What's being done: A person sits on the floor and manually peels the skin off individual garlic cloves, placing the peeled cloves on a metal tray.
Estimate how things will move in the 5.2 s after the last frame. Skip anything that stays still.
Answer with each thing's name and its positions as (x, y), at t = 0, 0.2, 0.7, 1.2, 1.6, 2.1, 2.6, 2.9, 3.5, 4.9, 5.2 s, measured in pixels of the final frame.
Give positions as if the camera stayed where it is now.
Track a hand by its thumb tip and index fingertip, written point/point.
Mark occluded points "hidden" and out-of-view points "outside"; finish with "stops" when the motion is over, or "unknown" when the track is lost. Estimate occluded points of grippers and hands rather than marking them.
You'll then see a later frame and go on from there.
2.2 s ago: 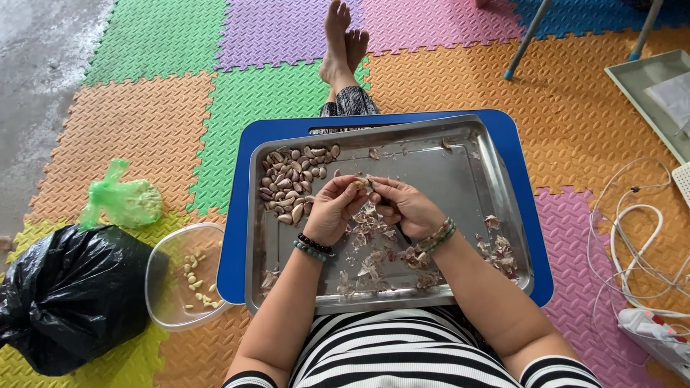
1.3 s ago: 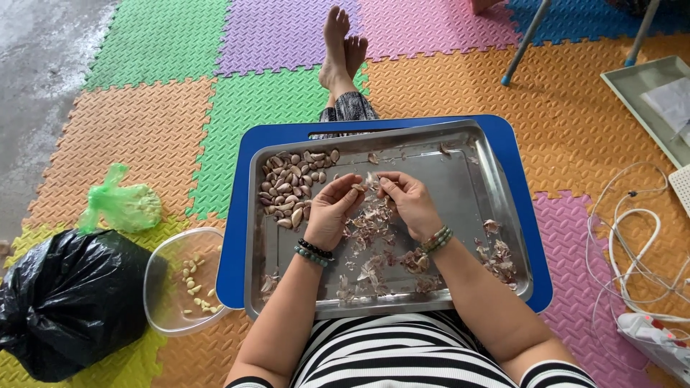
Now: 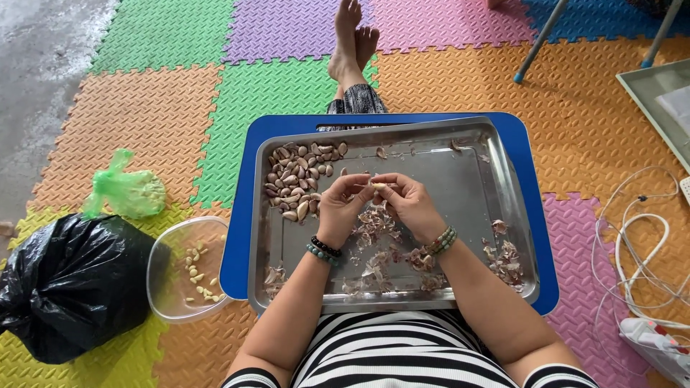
garlic clove: (376, 186) (382, 186) (376, 185) (370, 180) (371, 181) (362, 176) (365, 176) (366, 176) (372, 180) hidden hidden
left hand: (373, 188)/(366, 175) (377, 190)/(375, 178) (378, 189)/(375, 177) (370, 186)/(367, 178) (372, 187)/(369, 178) (360, 178)/(361, 171) (363, 179)/(363, 174) (364, 181)/(365, 177) (369, 183)/(370, 178) (184, 234)/(182, 223) (282, 188)/(283, 172)
right hand: (381, 183)/(373, 179) (381, 185)/(375, 178) (385, 182)/(379, 175) (377, 184)/(371, 178) (386, 177)/(382, 174) (386, 178)/(380, 169) (376, 188)/(369, 171) (375, 188)/(369, 172) (375, 184)/(370, 174) (361, 228)/(357, 220) (364, 231)/(362, 217)

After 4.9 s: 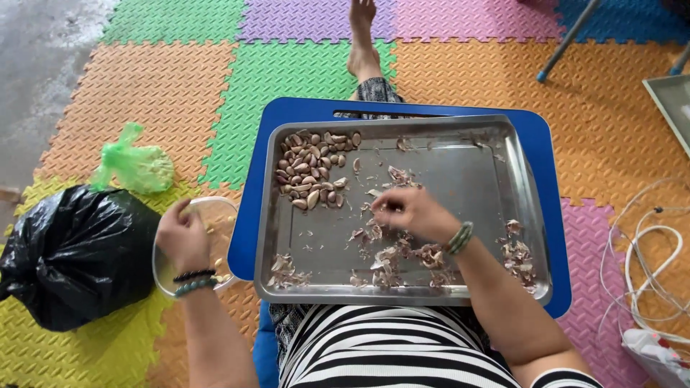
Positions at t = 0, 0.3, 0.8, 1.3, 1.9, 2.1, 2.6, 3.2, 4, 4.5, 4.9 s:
small dark-handled knife: hidden (384, 212) (381, 213) (394, 192) (395, 195) (395, 189) (396, 196) hidden hidden hidden hidden
left hand: (193, 214)/(191, 202) (295, 174)/(297, 158) (362, 170)/(361, 167) (363, 179)/(365, 172) (368, 183)/(371, 174) (368, 173)/(369, 166) (368, 178)/(368, 172) (392, 177)/(389, 168) (387, 174)/(382, 168) (386, 175)/(386, 171) (381, 173)/(384, 170)
right hand: (375, 221)/(371, 212) (377, 223)/(375, 209) (373, 222)/(376, 209) (385, 198)/(389, 191) (394, 204)/(390, 185) (392, 195)/(390, 178) (390, 201)/(387, 185) (413, 172)/(403, 162) (399, 177)/(391, 169) (404, 175)/(395, 170) (396, 179)/(389, 168)

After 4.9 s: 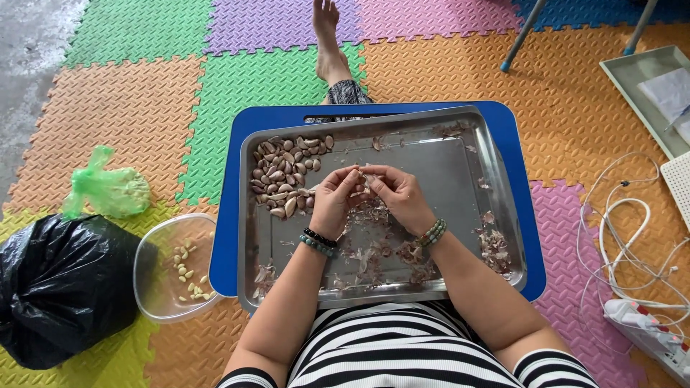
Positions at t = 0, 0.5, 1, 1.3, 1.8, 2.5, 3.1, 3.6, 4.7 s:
right hand: (368, 176)/(360, 167) (367, 173)/(361, 168) (383, 165)/(375, 161) (373, 172)/(369, 158) (373, 175)/(366, 170) (372, 173)/(368, 160) (369, 178)/(363, 165) (371, 179)/(364, 165) (373, 173)/(367, 166)

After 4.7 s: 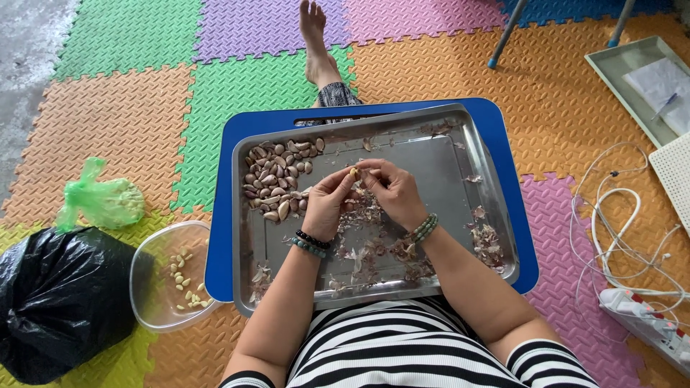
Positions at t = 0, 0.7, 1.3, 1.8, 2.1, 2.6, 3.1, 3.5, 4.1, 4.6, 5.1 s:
garlic clove: hidden hidden hidden hidden (342, 159) (346, 173) stops
small dark-handled knife: hidden (375, 163) (383, 158) (380, 159) (374, 160) (365, 176) (371, 182) (374, 180) (374, 180) (374, 179) (369, 176)
left hand: (353, 177)/(353, 169) (328, 184)/(326, 178) (205, 186)/(193, 179) (331, 152)/(321, 144) (347, 164)/(341, 154) (349, 177)/(345, 166) (353, 180)/(347, 168) (356, 181)/(347, 164) (351, 176)/(349, 167) (352, 179)/(345, 161) (346, 178)/(346, 166)
right hand: (363, 173)/(357, 167) (369, 167)/(367, 157) (377, 157)/(373, 150) (376, 159)/(371, 152) (376, 162)/(368, 152) (362, 176)/(355, 168) stops

